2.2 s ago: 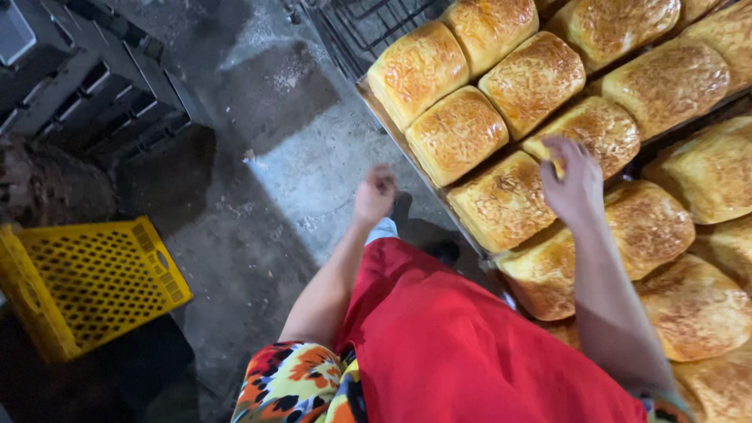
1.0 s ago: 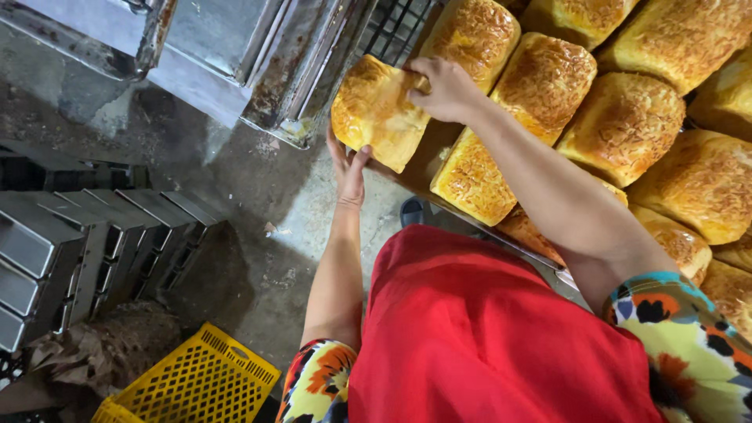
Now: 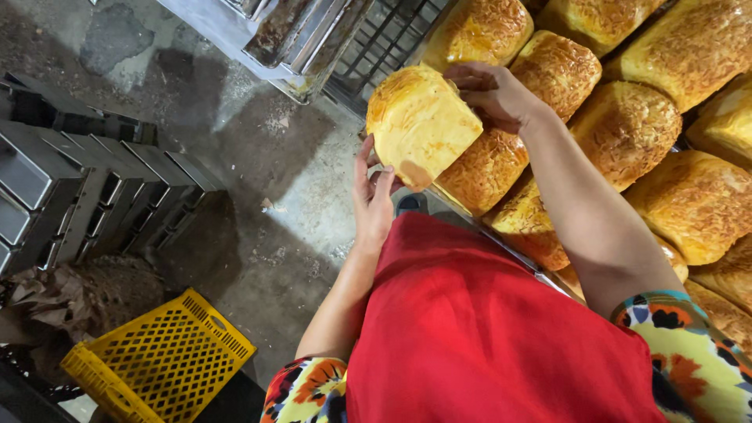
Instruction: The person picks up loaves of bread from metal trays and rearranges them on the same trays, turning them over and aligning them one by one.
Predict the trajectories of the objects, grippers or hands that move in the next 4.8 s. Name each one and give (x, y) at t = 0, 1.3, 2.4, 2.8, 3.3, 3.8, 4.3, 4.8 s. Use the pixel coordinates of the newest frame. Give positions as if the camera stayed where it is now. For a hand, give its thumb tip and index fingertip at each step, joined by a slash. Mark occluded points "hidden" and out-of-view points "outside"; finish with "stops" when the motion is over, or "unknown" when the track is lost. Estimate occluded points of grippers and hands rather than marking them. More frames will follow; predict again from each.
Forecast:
golden cheese-topped bread loaf: (421, 125) (413, 154) (446, 121) (480, 124) stops
golden cheese-topped bread loaf: (485, 172) (485, 172) (485, 172) (485, 172) (507, 177) (462, 201) stops
left hand: (389, 168)/(372, 138) (345, 156)/(389, 134) (374, 141)/(366, 127) (376, 167)/(370, 159) (461, 200)/(467, 194) (404, 204)/(439, 195) (398, 202)/(428, 189) (411, 200)/(436, 180)
right hand: (456, 97)/(446, 74) (450, 130)/(450, 106) (553, 171)/(552, 151) (566, 166)/(565, 147) (515, 155)/(526, 131) (447, 262)/(440, 233) (516, 221)/(518, 194) (540, 207)/(522, 188)

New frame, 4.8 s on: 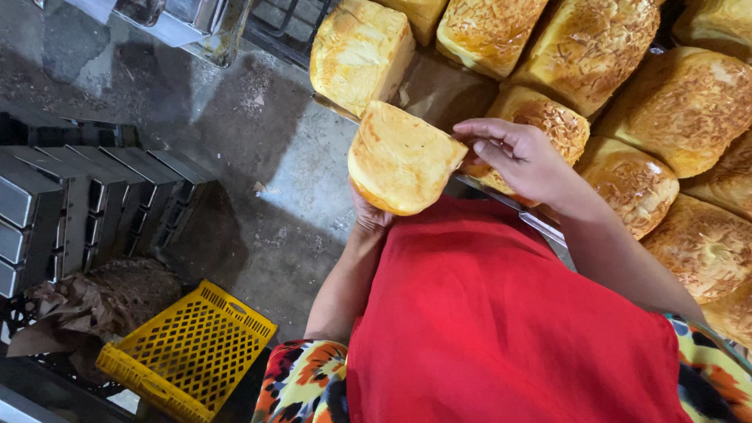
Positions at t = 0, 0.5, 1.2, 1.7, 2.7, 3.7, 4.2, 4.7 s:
golden cheese-topped bread loaf: (402, 159) (449, 148) (497, 159) (512, 171) (420, 140) (453, 119) (444, 125) (448, 140)
left hand: (354, 162)/(381, 136) (428, 200)/(383, 136) (489, 233)/(479, 205) (506, 236)/(509, 221) (382, 139)/(424, 140) (399, 152)/(419, 138) (386, 152)/(413, 146) (382, 141)/(417, 156)
right hand: (477, 147)/(456, 129) (508, 115)/(485, 89) (531, 119)/(497, 87) (526, 124)/(495, 97) (462, 127)/(456, 104) (507, 128)/(505, 91) (495, 114)/(493, 83) (492, 125)/(494, 109)

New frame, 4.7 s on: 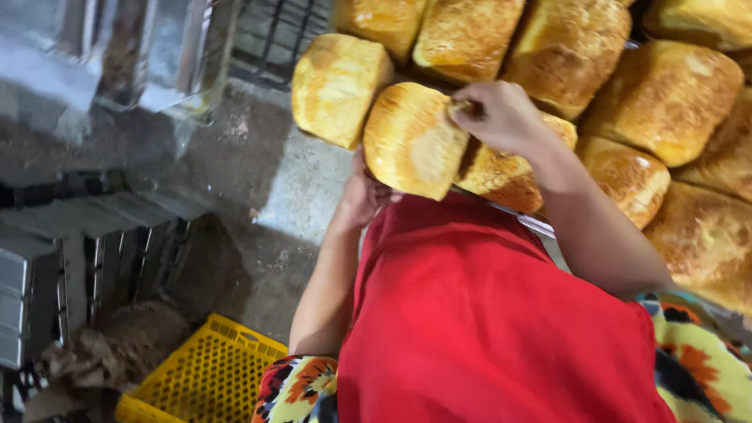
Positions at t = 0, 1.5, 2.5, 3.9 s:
golden cheese-topped bread loaf: (415, 139) (454, 127) stops
golden cheese-topped bread loaf: (623, 181) (676, 271) (632, 206) outside
golden cheese-topped bread loaf: (666, 100) (666, 100) (666, 100) (730, 89)
left hand: (357, 148)/(394, 158) (483, 206)/(522, 195) (491, 179)/(521, 191) (725, 98)/(686, 51)
right hand: (460, 117)/(461, 102) (621, 242)/(611, 232) (612, 128)/(612, 143) outside

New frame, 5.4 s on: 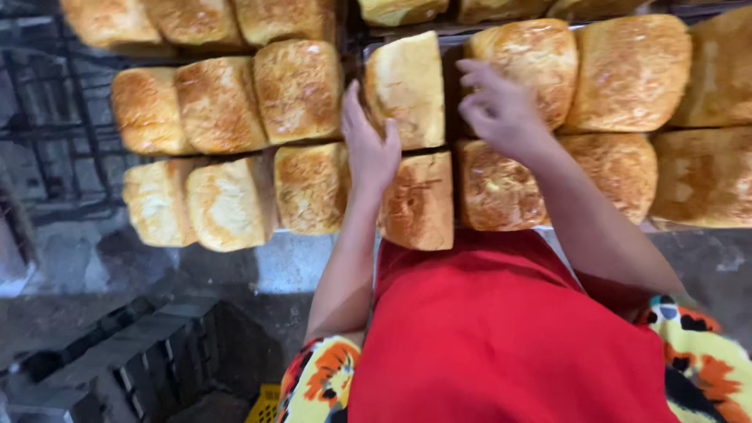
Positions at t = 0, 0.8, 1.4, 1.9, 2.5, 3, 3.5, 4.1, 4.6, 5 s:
golden cheese-topped bread loaf: (407, 90) (355, 96) stops
golden cheese-topped bread loaf: (529, 68) (524, 96) (507, 74) (493, 72) (507, 77) (515, 89) (477, 77) (433, 90) stops
golden cheese-topped bread loaf: (501, 186) (501, 186) (501, 186) (501, 186) (501, 186) (501, 186) (501, 186) (501, 186) (451, 194) (449, 224)
left hand: (389, 123)/(356, 89) (469, 105)/(428, 43) (468, 35)/(448, 36) (451, 36)/(448, 57) (421, 104)/(438, 72) (478, 154)/(447, 75) (470, 89)/(440, 79) (441, 202)/(433, 196) (419, 210)/(432, 195) (408, 225)/(436, 201)
right hand: (470, 107)/(465, 64) (528, 70)/(538, 11) (522, 51)/(541, 8) (507, 44)/(531, 12) (549, 64)/(562, 29) (542, 150)/(581, 81) (501, 86)/(520, 37) (492, 132)/(479, 122) (452, 169)/(442, 143) (474, 194)/(466, 167)

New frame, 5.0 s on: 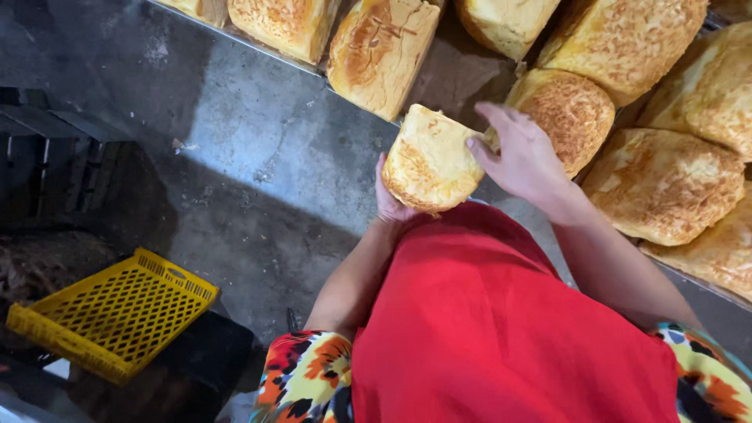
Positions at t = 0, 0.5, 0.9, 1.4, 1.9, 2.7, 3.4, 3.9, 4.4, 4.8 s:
golden cheese-topped bread loaf: (432, 160) (394, 116) (382, 106) (379, 80) (437, 91) stops
golden cheese-topped bread loaf: (566, 118) (566, 118) (566, 118) (566, 118) (518, 110) (512, 199) (539, 211) (517, 172) stops
left hand: (381, 155)/(421, 142) (354, 132)/(401, 132) (354, 115)/(408, 129) (351, 120)/(390, 131) (464, 140)/(489, 152) (434, 186)/(464, 171) (464, 206)/(447, 161) (474, 192)/(436, 159) (468, 192)/(430, 160) (465, 190)/(431, 156)
right hand: (473, 141)/(479, 107) (472, 100)/(481, 76) (453, 57)/(460, 66) (445, 56)/(456, 39) (533, 64)/(548, 51) (562, 183)/(546, 168) (592, 166)/(579, 144) (579, 138)/(562, 117) (570, 132)/(569, 122) (592, 165)/(587, 152)

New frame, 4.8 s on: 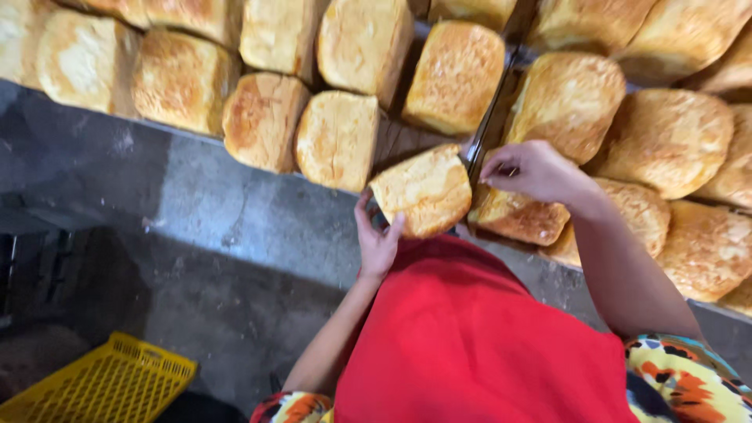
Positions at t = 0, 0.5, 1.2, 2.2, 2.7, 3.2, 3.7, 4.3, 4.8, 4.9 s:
golden cheese-topped bread loaf: (423, 192) (433, 199) (425, 178) (436, 173) stops
golden cheese-topped bread loaf: (455, 76) (455, 76) (455, 76) (455, 76) (456, 78) (489, 81) (451, 79) (451, 89) (388, 102) (388, 102)
left hand: (401, 216)/(369, 192) (431, 245)/(377, 194) (389, 217)/(400, 205) (371, 170)/(364, 158) (431, 119)/(410, 57) (453, 87)/(430, 63) (437, 112)/(403, 72) (440, 126)/(406, 78) (440, 232)/(411, 208) (435, 233)/(412, 221)
right hand: (490, 178)/(484, 168) (518, 55)/(512, 59) (440, 146)/(431, 130) (474, 128)/(484, 86) (449, 128)/(499, 75) (481, 128)/(517, 74) (470, 122)/(487, 90) (475, 137)/(493, 99) (479, 168)/(485, 149) (477, 161)/(481, 141)

